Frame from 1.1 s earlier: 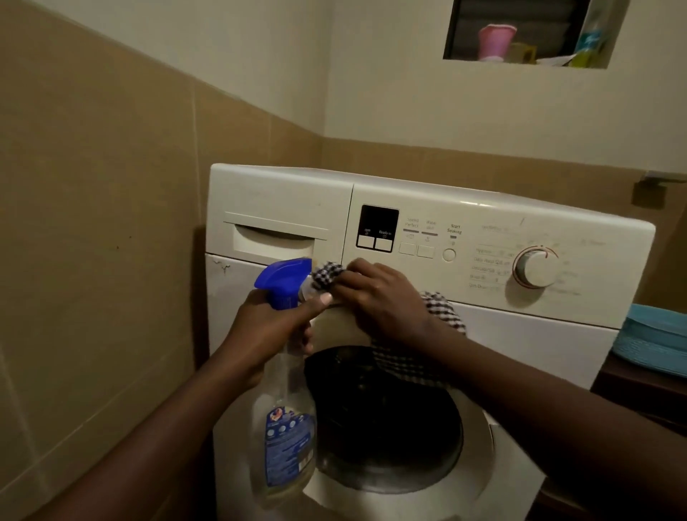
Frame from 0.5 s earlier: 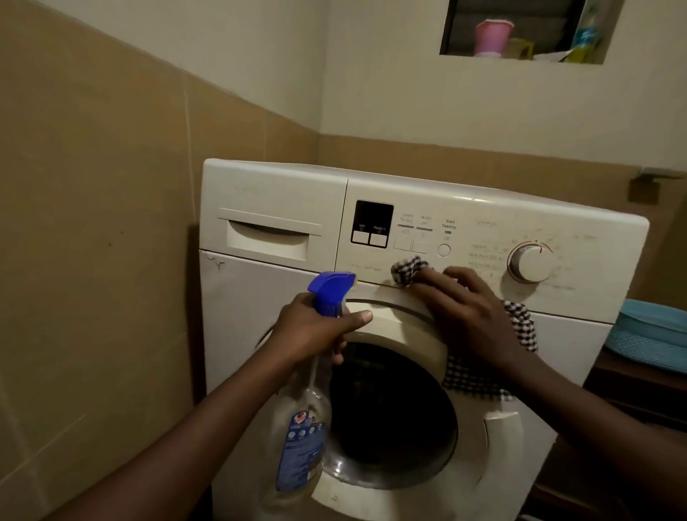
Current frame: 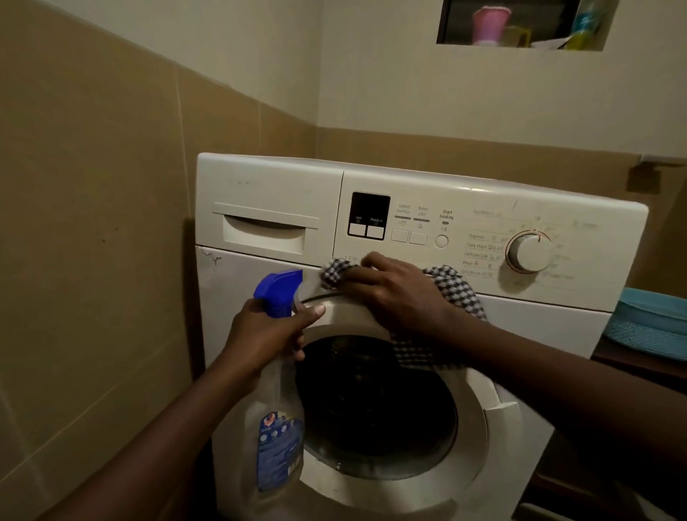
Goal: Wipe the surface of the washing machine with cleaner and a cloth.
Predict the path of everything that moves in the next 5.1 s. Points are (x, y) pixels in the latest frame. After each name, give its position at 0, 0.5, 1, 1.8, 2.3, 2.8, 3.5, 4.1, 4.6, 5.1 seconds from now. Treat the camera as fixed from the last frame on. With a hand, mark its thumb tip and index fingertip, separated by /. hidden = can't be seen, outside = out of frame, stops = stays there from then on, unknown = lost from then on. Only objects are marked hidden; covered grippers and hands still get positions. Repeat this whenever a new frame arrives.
clear spray bottle with blue nozzle: (276, 397) (276, 395) (255, 402) (211, 378) (184, 379) (166, 329) (243, 326) (181, 360) (210, 347) (277, 280)
black-and-white checkered cloth: (429, 317) (421, 346) (433, 350) (320, 311) (304, 318) (262, 319) (353, 270) (312, 303) (298, 299) (352, 203)
left hand: (319, 308)/(304, 311) (320, 302)/(306, 306) (298, 308)/(286, 313) (251, 283)/(233, 289) (219, 287)/(206, 296) (209, 235)/(195, 246) (296, 242)/(277, 243) (230, 269)/(217, 272) (253, 254)/(239, 260) (314, 192)/(303, 202)
right hand: (360, 295)/(342, 283) (364, 295)/(352, 285) (378, 299)/(366, 289) (266, 254)/(249, 237) (267, 259)/(252, 241) (234, 265)/(219, 243) (336, 202)/(332, 171) (260, 250)/(250, 231) (299, 241)/(285, 214) (357, 117)/(348, 91)

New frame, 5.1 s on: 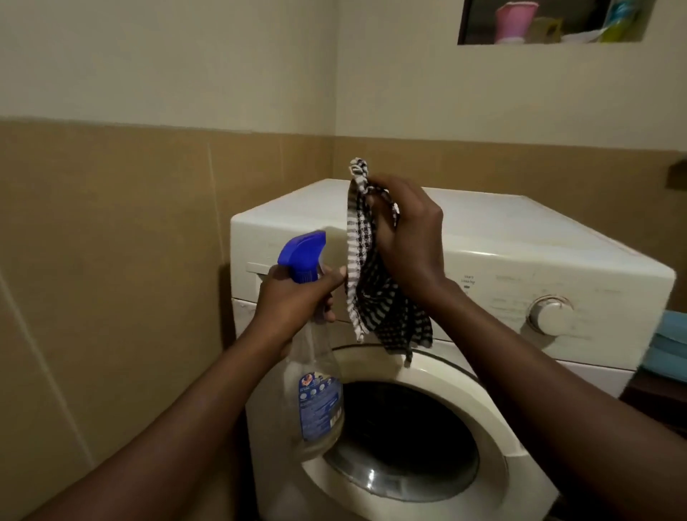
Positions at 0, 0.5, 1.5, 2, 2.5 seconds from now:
clear spray bottle with blue nozzle: (311, 354) (416, 197) outside outside outside
black-and-white checkered cloth: (378, 279) (573, 117) outside outside outside
left hand: (342, 271)/(331, 274) (470, 110)/(441, 130) outside outside outside
right hand: (380, 199)/(372, 175) (580, 27)/(565, 6) outside outside outside

